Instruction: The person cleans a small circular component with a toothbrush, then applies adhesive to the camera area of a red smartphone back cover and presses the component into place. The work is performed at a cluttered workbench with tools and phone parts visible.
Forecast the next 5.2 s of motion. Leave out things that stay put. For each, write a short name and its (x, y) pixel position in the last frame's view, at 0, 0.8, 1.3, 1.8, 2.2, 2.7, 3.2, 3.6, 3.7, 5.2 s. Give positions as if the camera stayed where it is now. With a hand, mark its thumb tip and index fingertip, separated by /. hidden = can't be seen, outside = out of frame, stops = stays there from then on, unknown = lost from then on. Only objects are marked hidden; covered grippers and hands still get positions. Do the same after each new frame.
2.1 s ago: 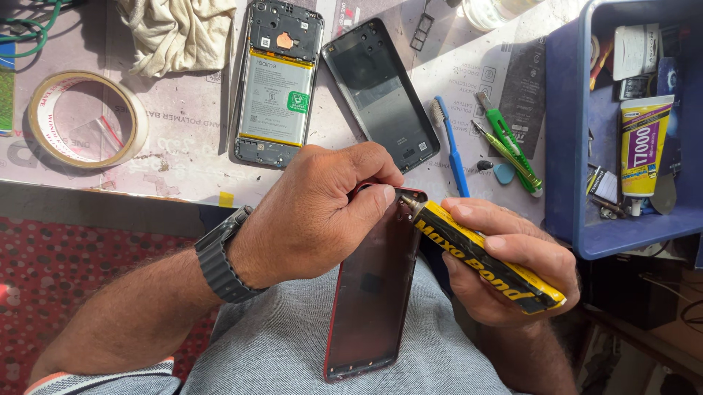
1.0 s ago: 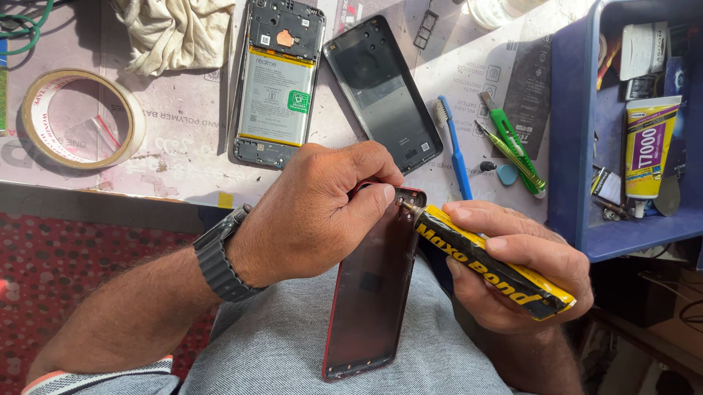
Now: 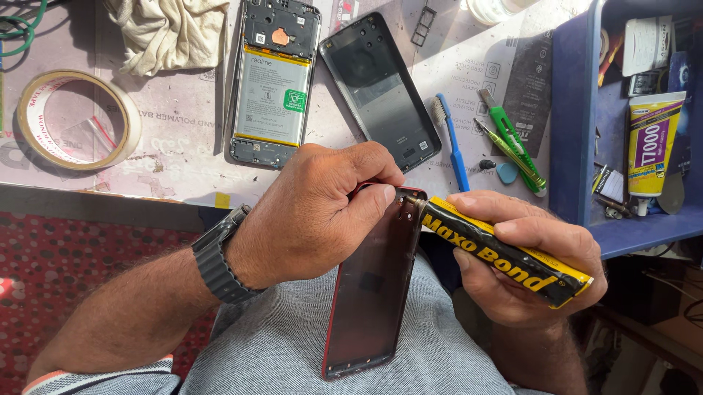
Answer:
red phone back cover: (371, 282) (370, 282) (360, 274) (366, 263) (363, 269) stops
yellow and black Maxo Bond glue tube: (503, 253) (498, 257) (658, 189) (524, 69) (533, 90) stops
left hand: (387, 190)/(391, 190) (385, 190)/(389, 194) (368, 183)/(377, 181) (377, 173)/(385, 169) (376, 180)/(384, 177) (381, 183)/(392, 184) (379, 182)/(389, 183) (378, 180)/(386, 177) stops
right hand: (461, 244)/(513, 216) (460, 252)/(513, 221) (630, 200)/(665, 150) (501, 88)/(535, 78) (406, 235)/(431, 186) (404, 237)/(403, 190) (409, 244)/(455, 204) (425, 246)/(469, 198) (406, 257)/(446, 201) (399, 281)/(408, 193)

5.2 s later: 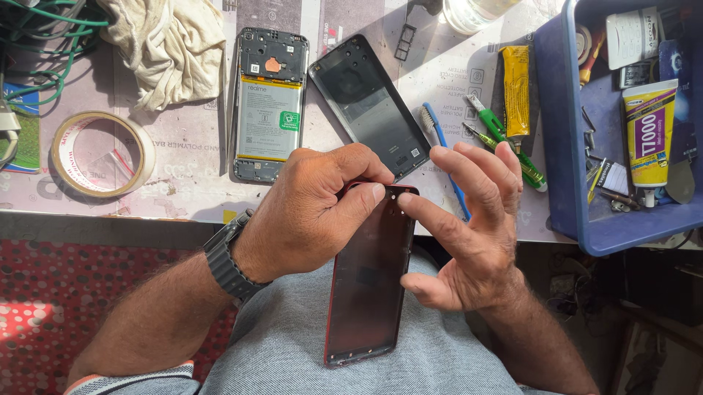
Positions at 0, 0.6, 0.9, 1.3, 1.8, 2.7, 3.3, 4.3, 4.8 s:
red phone back cover: (369, 275) (367, 274) (366, 276) (367, 276) (366, 274) (334, 262) (320, 264) (330, 273) (337, 260)
left hand: (374, 189)/(382, 186) (371, 187)/(379, 182) (371, 188)/(379, 183) (371, 188)/(379, 185) (370, 188)/(378, 183) (326, 171)/(338, 167) (304, 173)/(312, 166) (321, 182)/(332, 173) (326, 165)/(335, 158)
right hand: (399, 285)/(404, 199) (397, 285)/(402, 203) (389, 281)/(399, 199) (382, 280)/(393, 201) (391, 282)/(399, 203) (515, 212)/(522, 175) (486, 231)/(478, 232) (450, 229)/(441, 230) (476, 256)/(498, 259)

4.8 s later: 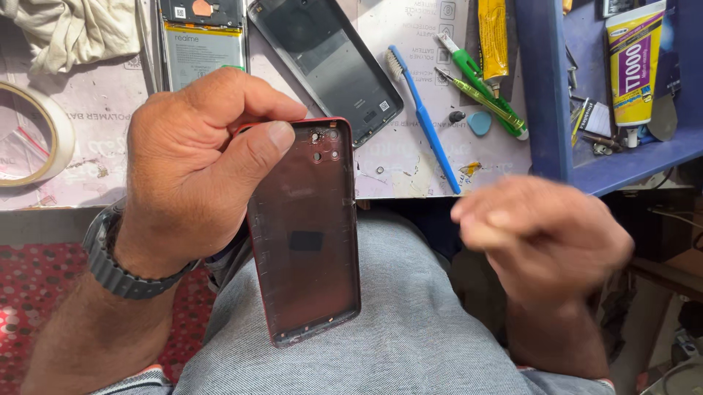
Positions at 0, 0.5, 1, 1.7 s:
red phone back cover: (305, 233) (305, 221) (306, 219) (355, 241)
small circular component: (380, 170) (380, 170) (394, 165) (415, 157)
left hand: (280, 126)/(290, 117) (284, 118)/(294, 112) (284, 120)/(294, 118) (348, 144)/(355, 141)
right hand: (456, 213)/(480, 215) (396, 182)/(390, 167) (397, 186)/(387, 172) (432, 156)/(420, 168)

